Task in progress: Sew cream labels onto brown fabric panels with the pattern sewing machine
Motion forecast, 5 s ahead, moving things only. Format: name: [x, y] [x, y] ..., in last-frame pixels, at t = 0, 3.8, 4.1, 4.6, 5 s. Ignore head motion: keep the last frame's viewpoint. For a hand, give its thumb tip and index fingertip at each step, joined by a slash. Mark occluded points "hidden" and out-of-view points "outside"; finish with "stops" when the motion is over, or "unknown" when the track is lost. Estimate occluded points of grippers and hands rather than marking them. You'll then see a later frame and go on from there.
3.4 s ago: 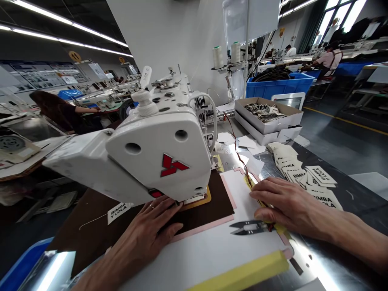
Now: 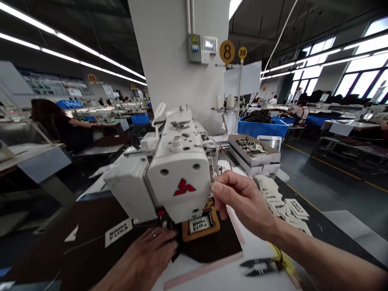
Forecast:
brown fabric panel with sewn cream label: [201, 236] [110, 251] stops
left hand: [165, 253]/[179, 251] outside outside/[204, 253] outside/[200, 242] outside/[198, 237]
right hand: [216, 193]/[220, 205] outside/[209, 254] outside/[206, 249] outside/[208, 247] outside/[209, 246]

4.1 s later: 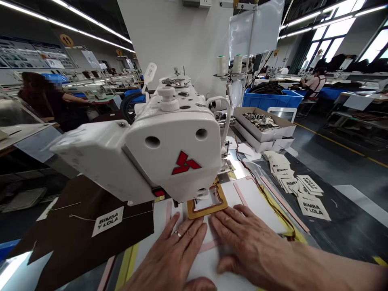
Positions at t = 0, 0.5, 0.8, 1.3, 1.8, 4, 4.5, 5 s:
left hand: [216, 287]/[209, 227] [199, 269]/[204, 217] [199, 263]/[201, 212] [199, 258]/[203, 211] [197, 258]/[203, 212] unknown
right hand: [217, 271]/[211, 221] [217, 283]/[213, 220] [221, 290]/[214, 218] outside/[211, 218] outside/[197, 212] outside unknown

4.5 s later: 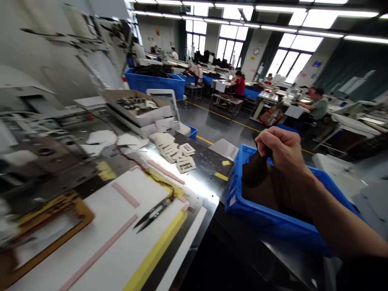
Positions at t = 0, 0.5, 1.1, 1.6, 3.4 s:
brown fabric panel: [264, 179] outside outside outside [80, 285]
right hand: [265, 135]/[262, 147] outside outside outside [103, 205]/[87, 204]

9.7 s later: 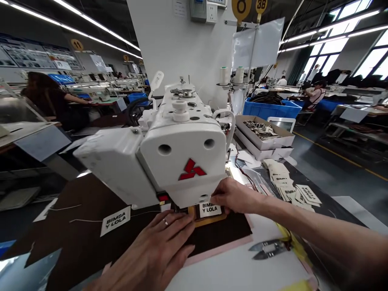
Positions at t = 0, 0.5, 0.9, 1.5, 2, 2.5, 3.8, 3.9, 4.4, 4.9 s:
left hand: [188, 247]/[199, 224] [193, 244]/[200, 219] [188, 242]/[198, 216] [189, 244]/[197, 216] [192, 244]/[199, 215] [206, 249]/[206, 215] [186, 245]/[195, 227] [185, 244]/[195, 228] [183, 246]/[193, 228] [174, 241]/[182, 227]
right hand: [212, 201]/[212, 204] [215, 202]/[213, 205] [218, 219]/[214, 221] [215, 230]/[212, 219] [216, 232]/[210, 215] [211, 232]/[209, 217] [213, 241]/[203, 217] [213, 241]/[202, 216] [213, 242]/[202, 218] [212, 235]/[202, 212]

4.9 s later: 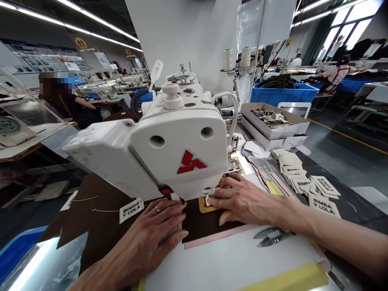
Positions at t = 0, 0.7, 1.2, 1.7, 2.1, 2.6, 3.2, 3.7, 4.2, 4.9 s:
brown fabric panel: [211, 214] [208, 209] [209, 213] [198, 226] [198, 226] [206, 222] stops
cream BIMBA Y LOLA label: [209, 200] [208, 196] [208, 196] [208, 196] [197, 206] [203, 203] [201, 205] [201, 203] [196, 206] [197, 206]
left hand: [181, 230]/[188, 217] [171, 228]/[179, 214] [174, 234]/[182, 218] [171, 232]/[181, 220] [184, 224]/[192, 212] [197, 230]/[205, 207] [195, 232]/[206, 210] [195, 230]/[207, 207] [195, 229]/[207, 208] [192, 225]/[206, 210]
right hand: [218, 225]/[208, 203] [216, 218]/[209, 198] [234, 216]/[224, 195] [229, 234]/[218, 211] [215, 238]/[208, 212] [212, 234]/[209, 210] [211, 229]/[211, 207] [211, 236]/[210, 213] [255, 229]/[245, 218] [257, 220]/[248, 209]

